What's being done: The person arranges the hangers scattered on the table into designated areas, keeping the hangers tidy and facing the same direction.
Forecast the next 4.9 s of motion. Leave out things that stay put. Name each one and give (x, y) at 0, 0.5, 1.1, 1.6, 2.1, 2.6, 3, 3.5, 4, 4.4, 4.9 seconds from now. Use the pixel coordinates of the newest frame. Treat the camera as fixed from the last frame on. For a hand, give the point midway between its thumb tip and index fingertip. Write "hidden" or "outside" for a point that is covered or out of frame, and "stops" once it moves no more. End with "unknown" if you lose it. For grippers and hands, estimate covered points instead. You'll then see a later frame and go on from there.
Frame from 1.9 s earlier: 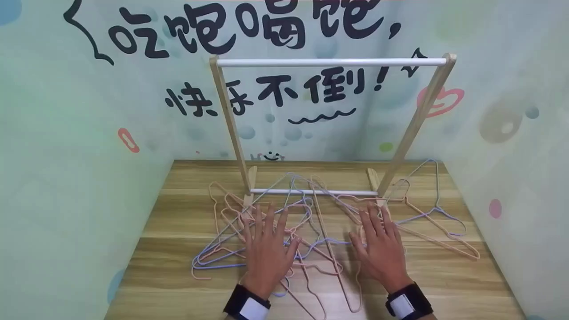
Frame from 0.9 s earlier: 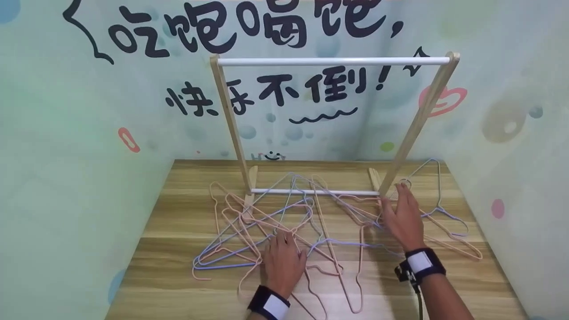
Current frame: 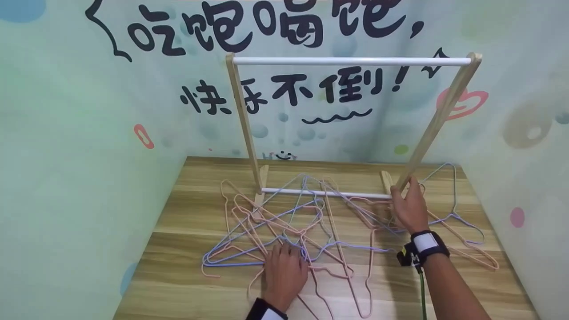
pink wire hanger: (292, 244) (292, 244) (292, 245) (296, 241) (294, 236) (281, 242) (266, 244) (259, 241) (262, 239) (264, 237) (264, 227)
left hand: (296, 248) (268, 255) (269, 255) (274, 240) (292, 227) (289, 234) (277, 224) (269, 223) (243, 229) (245, 226) (247, 212)

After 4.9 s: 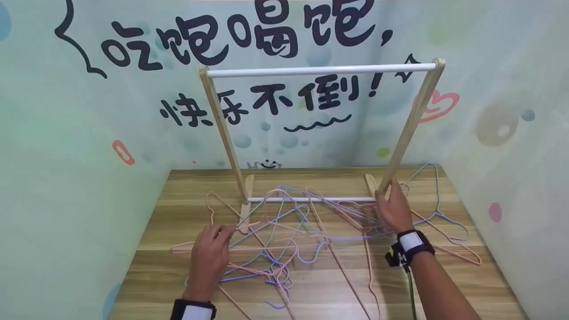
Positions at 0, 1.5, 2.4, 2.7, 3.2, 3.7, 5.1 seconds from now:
pink wire hanger: (249, 238) (220, 248) (220, 250) (220, 249) (212, 245) (195, 243) (199, 242)
left hand: (232, 224) (194, 241) (191, 241) (196, 239) (187, 234) (174, 237) (177, 239)

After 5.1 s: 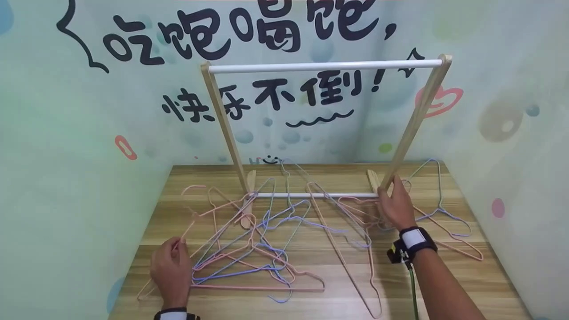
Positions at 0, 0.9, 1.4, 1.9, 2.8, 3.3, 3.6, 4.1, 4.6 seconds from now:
pink wire hanger: (201, 236) (220, 188) (227, 161) (228, 140) (228, 133) (225, 134) (228, 134) stops
left hand: (180, 233) (199, 191) (205, 163) (209, 134) (204, 127) (200, 129) (199, 132) (199, 137) (196, 148)
right hand: (383, 174) (381, 176) (380, 176) (381, 176) (381, 176) (381, 180) (381, 180) (380, 183) (378, 187)

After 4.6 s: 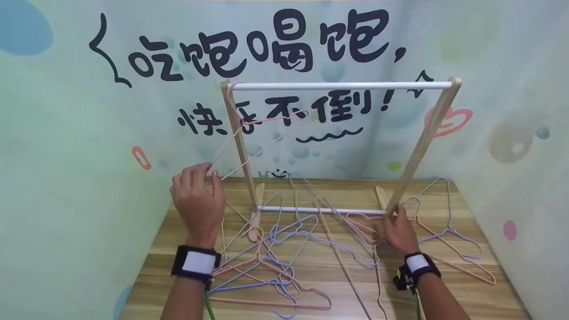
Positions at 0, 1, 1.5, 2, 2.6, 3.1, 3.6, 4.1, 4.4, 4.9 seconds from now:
pink wire hanger: (258, 284) (257, 284) (256, 283) (259, 280) (277, 272) (287, 257) (296, 240) (284, 243) (270, 220) (253, 181)
left hand: (211, 162) (259, 255) (264, 261) (268, 260) (281, 251) (294, 248) (288, 243) (278, 234) (265, 213) (248, 166)

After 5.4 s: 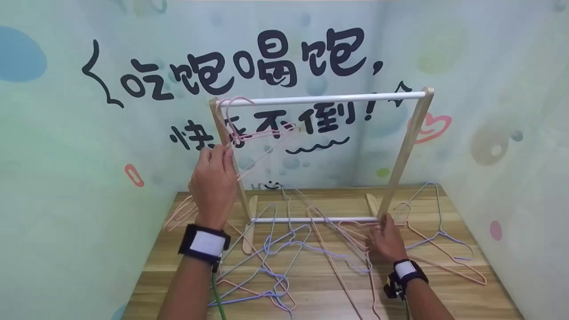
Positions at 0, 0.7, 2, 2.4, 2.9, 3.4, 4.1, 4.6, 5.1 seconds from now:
pink wire hanger: (236, 162) (240, 158) (244, 158) stops
left hand: (229, 146) (231, 140) (233, 147) (232, 151) (235, 159) (255, 216) (268, 255) (273, 259) (282, 261)

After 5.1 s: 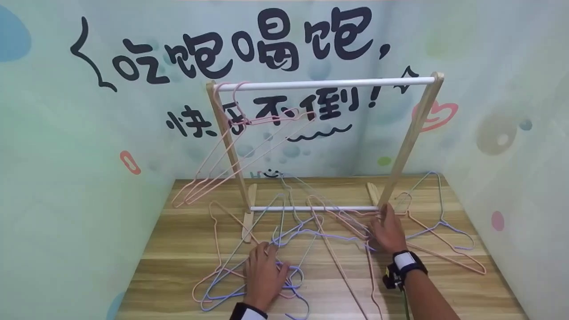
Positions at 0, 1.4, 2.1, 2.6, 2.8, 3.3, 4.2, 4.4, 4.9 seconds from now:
pink wire hanger: (237, 255) (237, 255) (241, 255) (239, 262) (240, 263) (250, 261) (233, 269) (227, 269) (221, 261)
blue wire hanger: (271, 265) (291, 273) stops
left hand: (282, 249) (226, 253) (224, 261) (221, 269) (226, 273) (235, 269) (235, 245) (231, 243) (219, 237)

